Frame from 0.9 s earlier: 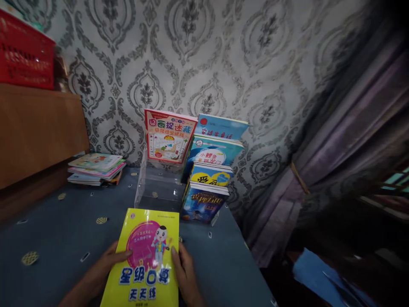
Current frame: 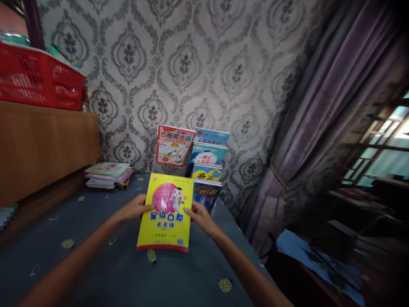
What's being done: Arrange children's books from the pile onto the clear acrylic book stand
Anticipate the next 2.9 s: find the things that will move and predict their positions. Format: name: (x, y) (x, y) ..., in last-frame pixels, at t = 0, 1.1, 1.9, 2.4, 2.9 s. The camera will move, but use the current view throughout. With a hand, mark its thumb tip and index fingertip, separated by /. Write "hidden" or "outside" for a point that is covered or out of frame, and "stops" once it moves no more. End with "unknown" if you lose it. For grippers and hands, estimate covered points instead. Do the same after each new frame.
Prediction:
yellow math workbook: (167, 212) (175, 131) stops
left hand: (159, 209)/(158, 208) (163, 133)/(164, 132) (166, 131)/(167, 128) (167, 134)/(167, 131) (167, 134)/(167, 133)
right hand: (183, 210)/(180, 208) (193, 138)/(195, 142) stops

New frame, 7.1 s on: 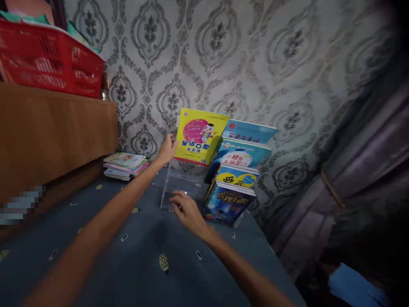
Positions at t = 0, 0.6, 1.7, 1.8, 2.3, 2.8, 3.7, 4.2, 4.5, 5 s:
teal Journey to the West storybook: (125, 159) (127, 159) (127, 162) (128, 162) (122, 190) (134, 249) (175, 276) stops
left hand: (177, 142)/(175, 137) (137, 168)/(133, 163) (131, 172)/(132, 173) (130, 173)/(132, 174) (130, 207)/(132, 207) (141, 224)/(142, 214) (155, 238)/(154, 232) (154, 234)/(158, 226) stops
right hand: (175, 205)/(167, 203) (163, 235)/(158, 232) (163, 234)/(158, 232) (164, 234)/(157, 233) (164, 234)/(157, 232) (171, 235)/(164, 233) (191, 233)/(186, 225) stops

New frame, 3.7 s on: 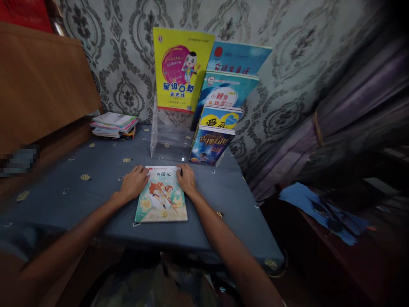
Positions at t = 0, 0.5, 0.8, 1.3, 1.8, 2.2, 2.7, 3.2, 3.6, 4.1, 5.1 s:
left hand: (148, 176)/(148, 173) (148, 174)/(152, 169) (148, 174)/(152, 169) (148, 173)/(153, 168) (152, 171)/(156, 166) (160, 173)/(163, 169) (172, 175)/(176, 170) (174, 175)/(178, 171) (178, 174)/(185, 171) stops
right hand: (179, 171)/(175, 166) (177, 171)/(174, 166) (178, 171)/(174, 167) (178, 171)/(174, 167) (182, 172)/(178, 170) (183, 173)/(178, 170) (180, 174)/(177, 171) (182, 177)/(177, 173) (185, 179)/(180, 174) (183, 182)/(178, 177) (181, 184)/(175, 177)

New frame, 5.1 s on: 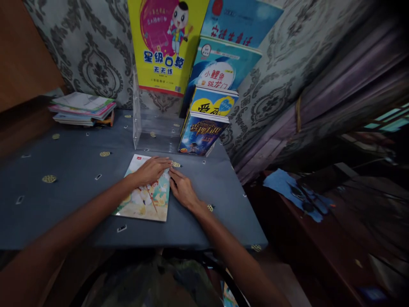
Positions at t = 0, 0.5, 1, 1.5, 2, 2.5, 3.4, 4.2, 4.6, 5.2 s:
left hand: (164, 168)/(173, 166) (163, 163)/(172, 160) (160, 167)/(172, 164) (158, 171)/(170, 169) (159, 172)/(170, 172) (162, 173)/(169, 175) (159, 185)/(169, 187) (155, 195)/(169, 193) (153, 206)/(168, 199) (149, 222)/(166, 208)
right hand: (170, 179)/(163, 172) (170, 173)/(163, 166) (170, 178)/(163, 171) (169, 182)/(162, 175) (169, 185)/(162, 179) (170, 189)/(162, 183) (169, 202)/(161, 196) (169, 210)/(160, 201) (170, 217)/(160, 208) (170, 222)/(159, 211)

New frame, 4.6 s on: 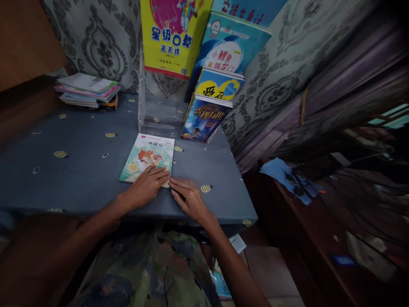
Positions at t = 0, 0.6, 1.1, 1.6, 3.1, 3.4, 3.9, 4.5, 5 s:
teal Journey to the West storybook: (150, 159) (150, 159) (149, 159) (148, 159) (149, 161) (151, 159) (152, 161) (173, 148) (158, 161)
left hand: (157, 182)/(171, 177) (154, 195)/(169, 185) (149, 198)/(165, 186) (143, 198)/(157, 186) (120, 182)/(126, 174) (128, 170)/(132, 162) (142, 160)/(141, 160) (134, 155)/(157, 154) (132, 169)/(144, 166)
right hand: (172, 192)/(164, 184) (172, 196)/(163, 186) (168, 197)/(159, 188) (160, 197)/(151, 189) (125, 194)/(118, 191) (151, 177)/(147, 167) (163, 173)/(158, 163) (213, 133)/(185, 136) (181, 154)/(184, 161)

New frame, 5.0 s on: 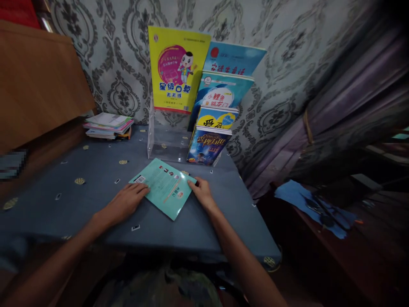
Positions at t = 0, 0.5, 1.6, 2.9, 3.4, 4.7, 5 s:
left hand: (140, 195)/(151, 192) (131, 196)/(138, 187) (132, 191)/(139, 181) (137, 183)/(142, 179) (139, 179)/(144, 177) (153, 169)/(160, 166) (153, 171)/(162, 164)
right hand: (186, 179)/(190, 186) (178, 185)/(175, 181) (136, 185)/(132, 177) (140, 181)/(137, 173) (142, 180)/(140, 171) (154, 175)/(155, 165) (156, 175)/(157, 165)

